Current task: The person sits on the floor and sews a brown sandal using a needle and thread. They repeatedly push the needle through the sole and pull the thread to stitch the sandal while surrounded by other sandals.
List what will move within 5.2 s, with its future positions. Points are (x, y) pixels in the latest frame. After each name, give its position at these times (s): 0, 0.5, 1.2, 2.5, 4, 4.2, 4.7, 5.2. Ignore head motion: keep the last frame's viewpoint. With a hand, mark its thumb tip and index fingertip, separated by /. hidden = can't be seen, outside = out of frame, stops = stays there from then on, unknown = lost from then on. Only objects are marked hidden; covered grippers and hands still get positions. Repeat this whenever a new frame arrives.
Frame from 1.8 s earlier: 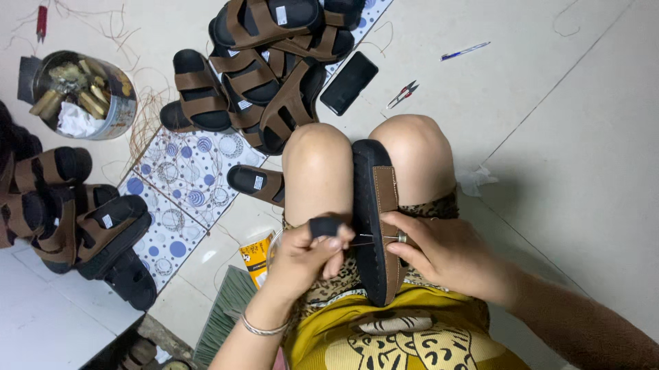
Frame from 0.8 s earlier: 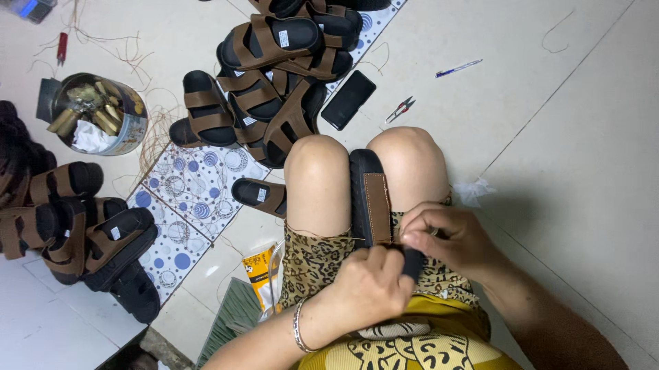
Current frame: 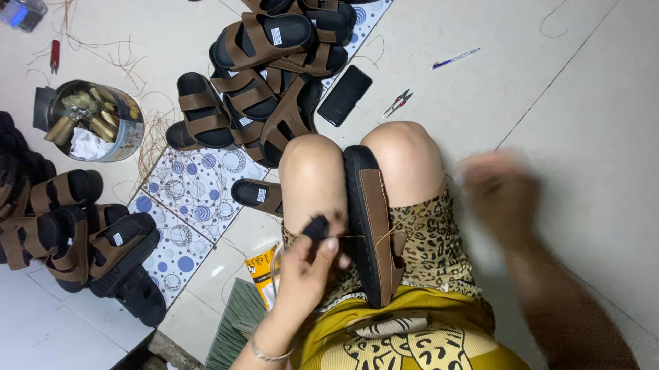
sewing awl needle: (492, 185) (430, 259) (467, 186) (383, 226) (437, 222) (439, 220) (426, 239) (572, 176)
brown sewing thread: (383, 237) (339, 221) (319, 222) (347, 234) (382, 230) (385, 239) (357, 234) (380, 235)
left hand: (334, 245)/(332, 234) (281, 209)/(294, 187) (220, 180)/(228, 182) (366, 257)/(349, 200) (389, 260)/(378, 272) (402, 290)/(377, 291) (390, 279)/(375, 287) (343, 272)/(320, 296)
right hand: (475, 170)/(470, 200) (406, 260)/(406, 261) (438, 188)/(439, 171) (377, 234)/(370, 217) (404, 228)/(404, 236) (412, 230)/(398, 239) (395, 248)/(377, 244) (571, 124)/(572, 120)

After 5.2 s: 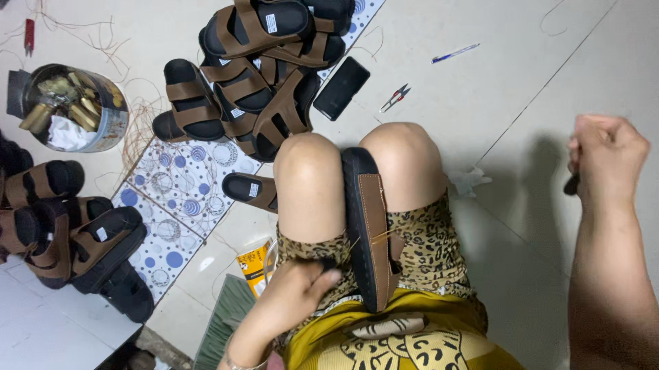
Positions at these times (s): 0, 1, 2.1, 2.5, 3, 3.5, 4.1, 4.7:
sewing awl needle: (573, 181) (457, 197) (409, 200) (412, 199) (411, 200) stops
brown sewing thread: (379, 237) (324, 218) (347, 219) stops
left hand: (340, 275)/(316, 299) (190, 159)/(206, 162) (298, 172)/(291, 152) stops
right hand: (574, 127)/(575, 123) (439, 190)/(434, 217) (392, 198)/(386, 196) stops

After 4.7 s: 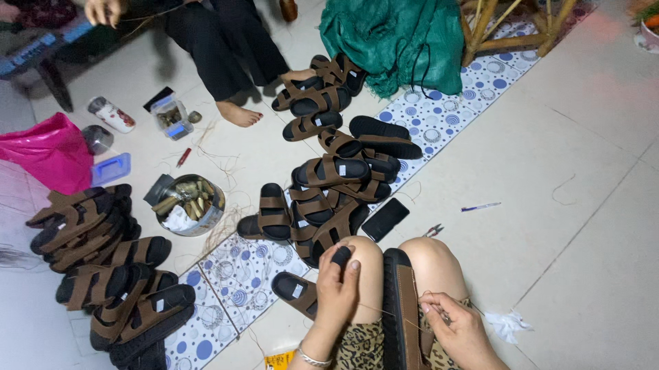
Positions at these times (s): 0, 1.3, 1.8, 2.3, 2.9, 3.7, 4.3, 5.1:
sewing awl needle: (443, 313) (424, 322) (410, 310) (428, 319) (480, 319) (436, 309) (593, 268) (449, 284)
brown sewing thread: (383, 311) (386, 316) (386, 316) (380, 322) (412, 315) (389, 303) (408, 326) (371, 284)
left hand: (353, 262)/(351, 246) (404, 340)/(391, 268) (402, 341)/(388, 275) (385, 327)/(384, 333) (378, 333)/(377, 307) (402, 337)/(395, 343) (374, 354)/outside (309, 214)/(323, 212)
right hand: (427, 308)/(422, 301) (439, 325)/(416, 312) (431, 322)/(412, 307) (425, 328)/(417, 299) (469, 329)/(448, 307) (421, 321)/(411, 323) (565, 254)/(559, 253) (434, 289)/(432, 319)

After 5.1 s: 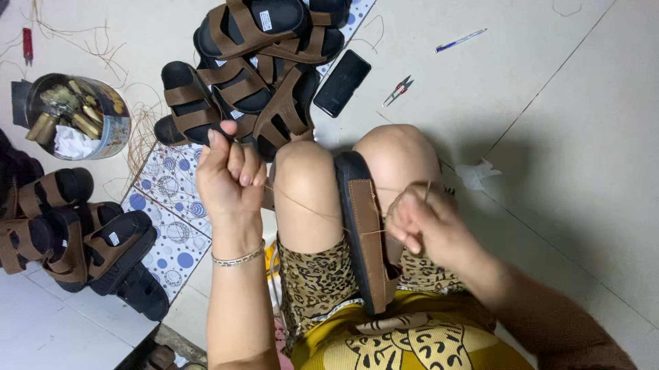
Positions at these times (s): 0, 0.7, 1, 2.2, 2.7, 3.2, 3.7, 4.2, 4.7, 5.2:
sewing awl needle: (425, 197) (397, 240) (395, 237) (395, 233) (449, 219) (412, 215) (545, 123) (422, 265) (433, 210) (421, 224)
brown sewing thread: (324, 215) (344, 242) (344, 242) (354, 247) (371, 235) (340, 235) (379, 231) (335, 220) (315, 212) (341, 232)
left hand: (214, 133)/(233, 125) (361, 265)/(337, 195) (365, 264)/(340, 193) (342, 248)/(349, 239) (336, 256)/(327, 245) (396, 275)/(388, 288) (334, 254)/(333, 243) (286, 214)/(303, 197) (230, 146)/(247, 138) (307, 225)/(301, 200)
right hand: (405, 211)/(403, 242) (412, 246)/(380, 229) (419, 243)/(380, 229) (392, 244)/(381, 212) (431, 236)/(409, 213) (400, 234)/(387, 243) (521, 122)/(511, 130) (403, 269)/(390, 253) (413, 191)/(425, 228) (421, 239)/(393, 216)

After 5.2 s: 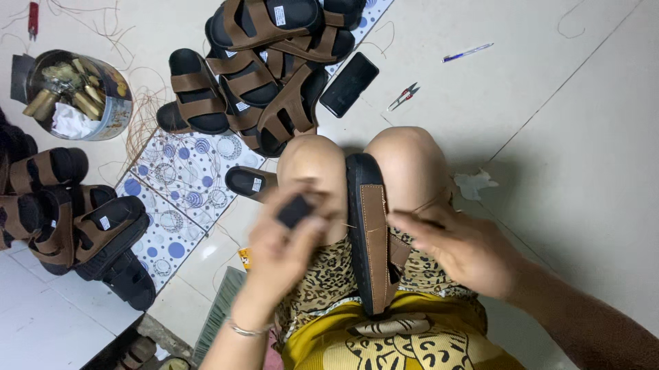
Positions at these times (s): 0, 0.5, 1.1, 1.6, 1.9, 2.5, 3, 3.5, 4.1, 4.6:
sewing awl needle: (424, 224) (383, 223) (382, 219) (396, 224) (480, 216) (426, 228) (606, 145) (417, 258) (512, 168) (399, 219)
brown sewing thread: (348, 225) (348, 229) (348, 229) (373, 224) (389, 220) (353, 225) (385, 212) (385, 230) (332, 192) (354, 219)
left hand: (315, 215)/(310, 190) (365, 250)/(350, 188) (356, 243)/(341, 205) (367, 239)/(367, 224) (341, 236)/(330, 225) (395, 278)/(375, 281) (342, 248)/(325, 258) (350, 147)/(355, 123) (230, 109)/(232, 127) (369, 241)/(345, 147)
right hand: (422, 239)/(397, 214) (433, 240)/(385, 219) (381, 225)/(364, 196) (412, 236)/(393, 209) (470, 223)/(444, 190) (403, 238)/(394, 244) (568, 130)/(559, 139) (405, 257)/(405, 252) (483, 166)/(482, 152) (412, 233)/(388, 213)

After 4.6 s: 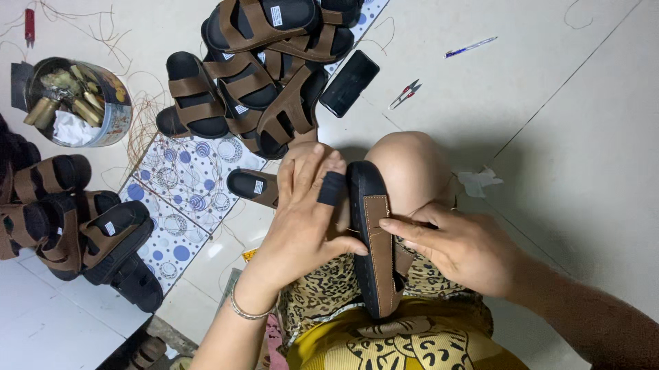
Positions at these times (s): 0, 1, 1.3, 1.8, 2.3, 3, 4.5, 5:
sewing awl needle: (399, 228) (403, 224) (396, 229) (439, 224) (416, 243) (445, 237) (406, 218) (372, 209)
brown sewing thread: (352, 231) (357, 239) (365, 225) (348, 225) (338, 229) (380, 224) (418, 179) (387, 205)
left hand: (369, 253)/(342, 158) (351, 252)/(349, 246) (357, 236)/(352, 224) (394, 260)/(383, 280) (384, 300)/(375, 303) (343, 224)/(359, 221) (372, 254)/(361, 169) (376, 245)/(351, 170)
right hand: (413, 242)/(387, 222) (396, 238)/(389, 203) (399, 238)/(383, 210) (413, 238)/(407, 229) (380, 246)/(368, 238) (418, 236)/(407, 210) (415, 227)/(378, 209) (389, 219)/(387, 208)

